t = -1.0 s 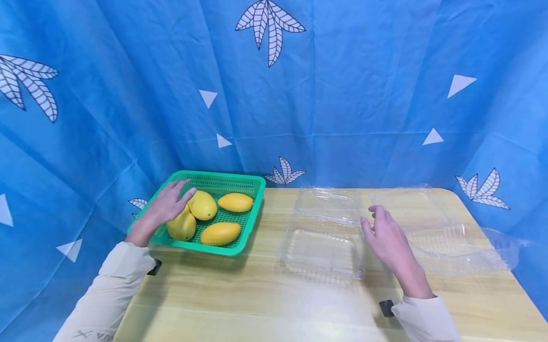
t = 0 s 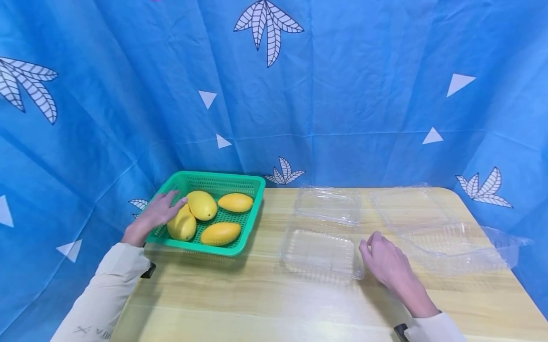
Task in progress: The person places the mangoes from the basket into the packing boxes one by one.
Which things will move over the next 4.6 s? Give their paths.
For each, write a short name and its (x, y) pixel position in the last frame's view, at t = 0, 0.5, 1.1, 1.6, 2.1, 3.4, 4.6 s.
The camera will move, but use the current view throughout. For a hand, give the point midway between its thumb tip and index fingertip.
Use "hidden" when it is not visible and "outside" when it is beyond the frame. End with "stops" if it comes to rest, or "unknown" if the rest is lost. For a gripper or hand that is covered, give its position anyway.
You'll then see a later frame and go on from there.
large yellow mango: (181, 222) (181, 222) (185, 223) (184, 223) (185, 221) (186, 219) (182, 203)
left hand: (177, 194) (181, 206) (184, 213) (182, 216) (184, 213) (183, 213) (179, 197)

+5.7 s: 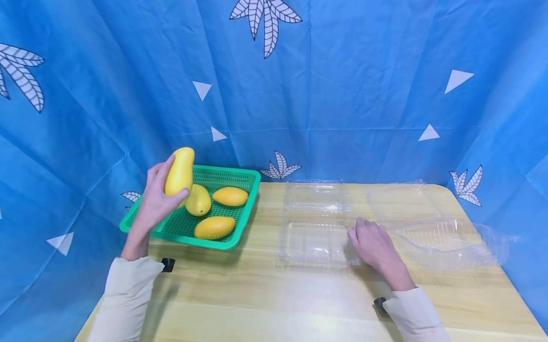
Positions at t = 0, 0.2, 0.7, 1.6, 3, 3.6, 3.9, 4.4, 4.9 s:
large yellow mango: (179, 175) (187, 176) (199, 177) (218, 181) (230, 179) (250, 184) (261, 189) (270, 195) (288, 204)
left hand: (175, 172) (182, 174) (194, 177) (214, 180) (221, 171) (243, 176) (256, 182) (267, 189) (284, 200)

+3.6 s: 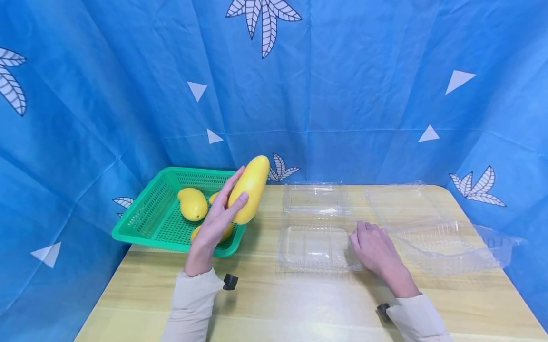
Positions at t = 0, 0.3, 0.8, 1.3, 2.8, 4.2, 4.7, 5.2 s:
large yellow mango: (249, 189) (260, 194) (270, 200) (288, 209) (316, 233) (318, 251) stops
left hand: (241, 181) (255, 186) (266, 193) (284, 205) (313, 233) (317, 250) stops

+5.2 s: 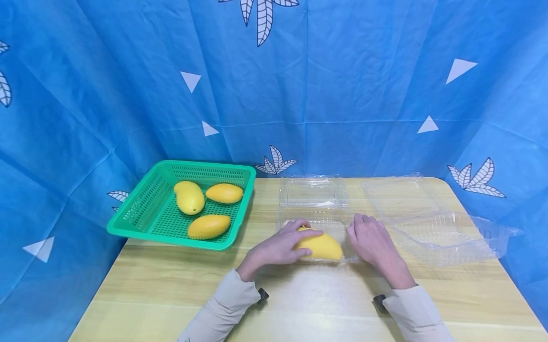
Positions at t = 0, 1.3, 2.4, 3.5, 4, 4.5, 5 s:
left hand: (314, 244) (307, 233) (252, 174) (227, 180) (229, 184) (231, 191) (230, 199)

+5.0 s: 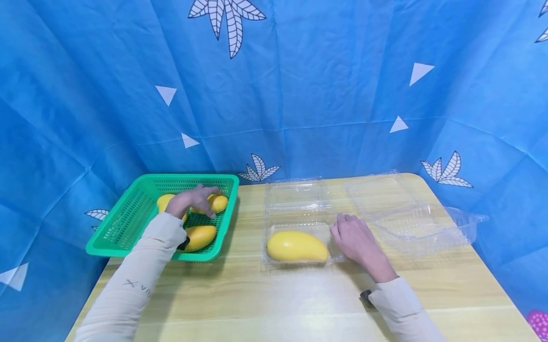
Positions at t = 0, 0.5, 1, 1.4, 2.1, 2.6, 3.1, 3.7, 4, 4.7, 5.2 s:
small orange-yellow mango: (210, 203) (210, 206) (210, 209) (210, 209) (208, 202) (205, 193) (202, 188) (213, 190) (218, 192) (237, 193) (251, 193)
left hand: (214, 207) (214, 209) (214, 211) (216, 210) (212, 203) (208, 194) (207, 188) (218, 190) (224, 191) (245, 191) (259, 192)

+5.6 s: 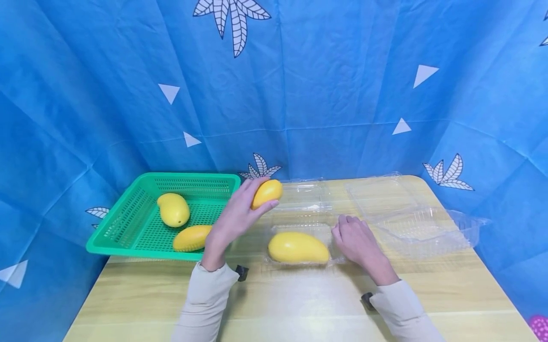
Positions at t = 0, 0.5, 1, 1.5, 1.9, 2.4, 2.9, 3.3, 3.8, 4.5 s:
small orange-yellow mango: (266, 195) (280, 206) (284, 207) (296, 211) (305, 214) (309, 220) (312, 222) (315, 224) stops
left hand: (271, 191) (284, 204) (287, 202) (295, 210) (304, 214) (306, 217) (310, 220) (314, 222) (314, 224) (308, 223)

